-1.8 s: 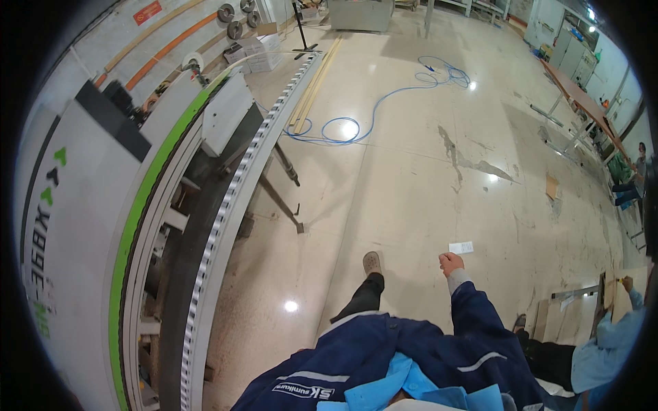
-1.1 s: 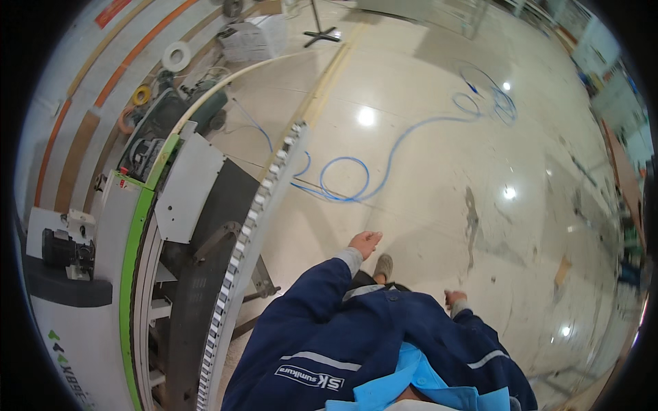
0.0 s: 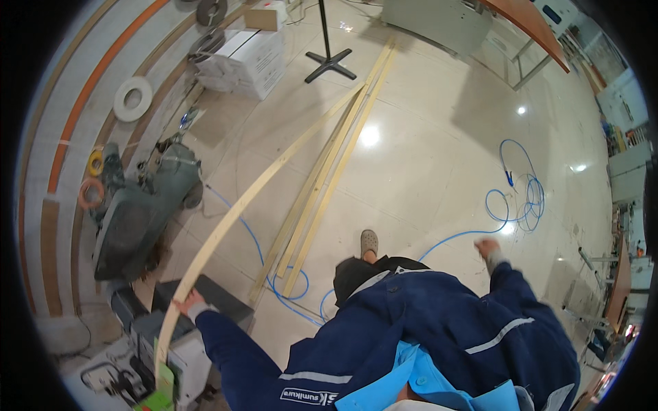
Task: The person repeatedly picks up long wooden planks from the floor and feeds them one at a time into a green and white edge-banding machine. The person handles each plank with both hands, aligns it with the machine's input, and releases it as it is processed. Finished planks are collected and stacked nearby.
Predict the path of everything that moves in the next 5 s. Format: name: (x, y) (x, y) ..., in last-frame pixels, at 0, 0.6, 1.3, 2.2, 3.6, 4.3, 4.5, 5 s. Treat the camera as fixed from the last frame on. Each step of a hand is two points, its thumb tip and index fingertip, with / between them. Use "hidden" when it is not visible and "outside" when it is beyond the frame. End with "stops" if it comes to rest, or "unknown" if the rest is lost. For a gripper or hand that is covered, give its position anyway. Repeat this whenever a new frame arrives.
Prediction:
long pale wooden plank: (245, 200) (294, 177) (325, 185) hidden hidden hidden hidden hidden
left hand: (171, 298)/(176, 288) (237, 228)/(246, 223) (315, 172)/(318, 191) (341, 193)/(351, 200) (374, 191)/(371, 202) (368, 190)/(365, 200) stops
right hand: (474, 247)/(479, 252) (364, 126)/(364, 117) (350, 113)/(330, 106) (352, 109)/(353, 109) (360, 114)/(359, 114) (359, 113)/(358, 112) (359, 114)/(359, 115) (339, 112)/(341, 110)

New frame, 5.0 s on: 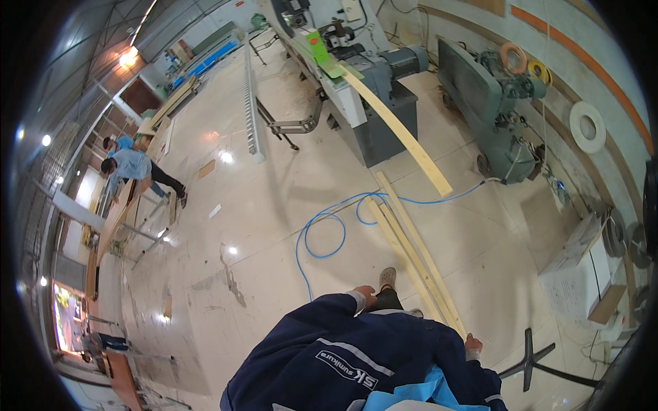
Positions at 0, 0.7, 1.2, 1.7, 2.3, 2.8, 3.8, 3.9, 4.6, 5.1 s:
long pale wooden plank: (393, 123) (393, 123) (422, 157) (450, 181) (462, 200) (492, 248) (451, 200) (453, 197) (448, 187) (449, 189)
left hand: (375, 299)/(372, 291) (352, 307)/(349, 303) (355, 307)/(351, 301) (375, 288)/(373, 282) (377, 288)/(374, 283) (379, 168)/(394, 177) (450, 215)/(452, 221) (459, 220)/(461, 228) (415, 155)/(425, 161) (409, 145)/(417, 149)
right hand: (464, 333)/(464, 336) (495, 230)/(479, 235) (492, 263)/(486, 261) (511, 295)/(505, 295) (532, 336)/(524, 334) (531, 374)/(529, 367) (480, 253)/(467, 253) (486, 256)/(474, 254) (519, 313)/(510, 309) (533, 349)/(527, 343)

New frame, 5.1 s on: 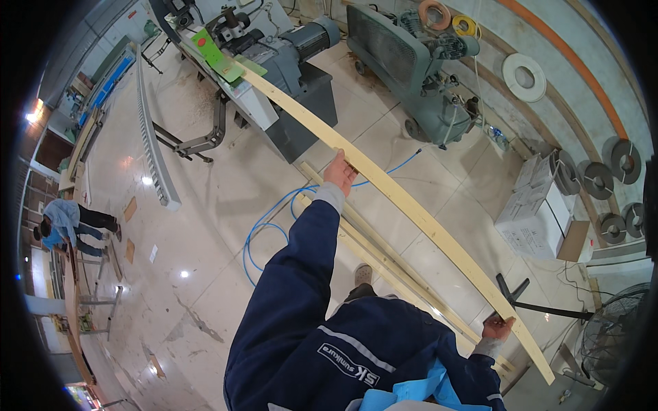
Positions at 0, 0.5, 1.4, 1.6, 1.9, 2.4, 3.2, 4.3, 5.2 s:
long pale wooden plank: (401, 198) (405, 209) (400, 318) (402, 311) (398, 281) hidden hidden hidden hidden
bundle of long wooden planks: (401, 272) (401, 272) (401, 272) (401, 272) (401, 272) (404, 264) (395, 292) (148, 285) (98, 203)
left hand: (339, 150)/(349, 151) (344, 150)/(351, 150) (420, 315)/(422, 317) (404, 302)/(407, 303) (392, 295)/(387, 299) (386, 272)/(385, 277) (429, 321)/(428, 319) (161, 314)/(167, 305) (102, 202)/(107, 203)
right hand: (516, 317)/(509, 313) (528, 344)/(522, 337) (486, 388)/(483, 388) (479, 373)/(474, 374) (431, 315)/(443, 312) (404, 288)/(411, 283) (442, 341)/(441, 334) (260, 327)/(275, 325) (124, 216)/(133, 217)

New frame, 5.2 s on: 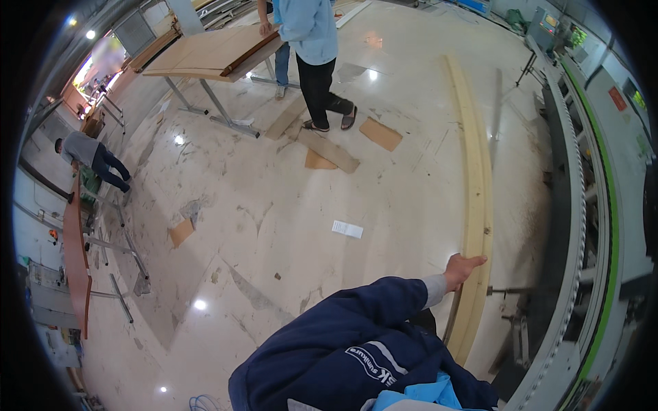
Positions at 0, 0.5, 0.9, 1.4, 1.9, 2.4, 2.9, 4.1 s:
bundle of long wooden planks: (476, 241) (491, 129) (494, 80) (495, 53) (495, 37) (499, 31) (503, 26) (518, 27)
left hand: (483, 262)/(477, 267) (499, 122)/(497, 128) (497, 70)/(496, 76) (497, 46)/(496, 50) (497, 31)/(496, 35) (501, 23)/(501, 26) (504, 19)/(504, 21) (517, 19)/(517, 20)
right hand: (466, 356)/(461, 357) (498, 214)/(495, 222) (503, 124)/(503, 134) (505, 74)/(505, 83) (503, 47)/(504, 55) (506, 39)/(506, 44) (507, 31)/(507, 36) (520, 27)/(521, 30)

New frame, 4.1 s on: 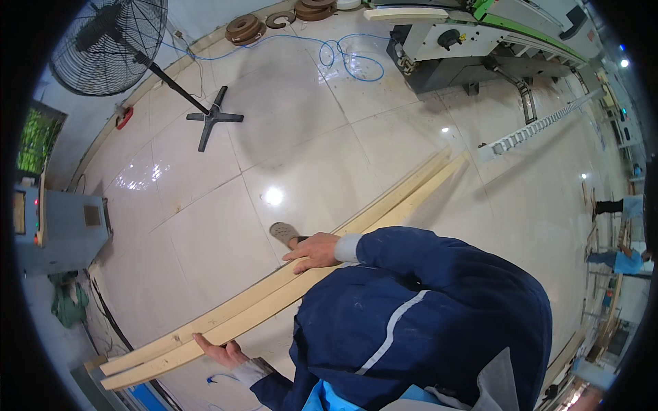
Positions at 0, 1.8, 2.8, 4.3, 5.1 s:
bundle of long wooden planks: (278, 290) (324, 163) stops
long pale wooden plank: hidden (242, 189) (336, 65) (352, 24) (377, 19)
left hand: (204, 338)/(195, 331) (222, 225)/(217, 217) (209, 149)/(203, 166) (200, 82)/(190, 99) (226, 67)/(214, 81)
right hand: (297, 273)/(290, 260) (175, 242)/(178, 243) (361, 41)/(357, 48) (412, 15)/(418, 30) (419, 12)/(428, 26)

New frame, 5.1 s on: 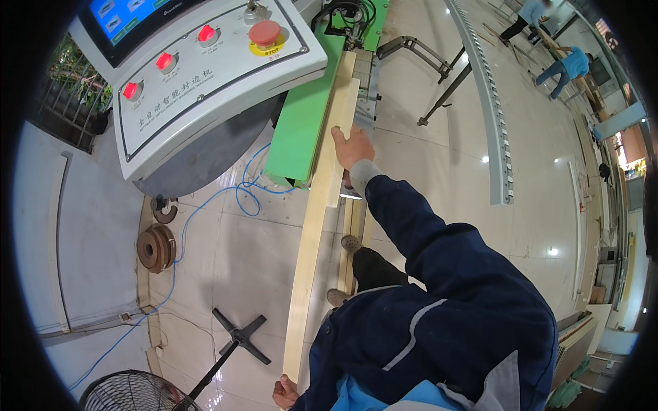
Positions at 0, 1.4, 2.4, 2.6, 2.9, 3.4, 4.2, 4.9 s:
long pale wooden plank: (319, 195) (324, 181) (321, 190) (320, 191) (316, 206) (312, 238) (315, 241) (314, 248)
left hand: (285, 376)/(291, 386) (313, 284)/(303, 288) (312, 307)/(292, 296) (312, 311)/(290, 301) (310, 333)/(297, 328) (343, 394)/(340, 395) (345, 389)/(342, 384) (342, 389)/(339, 381)

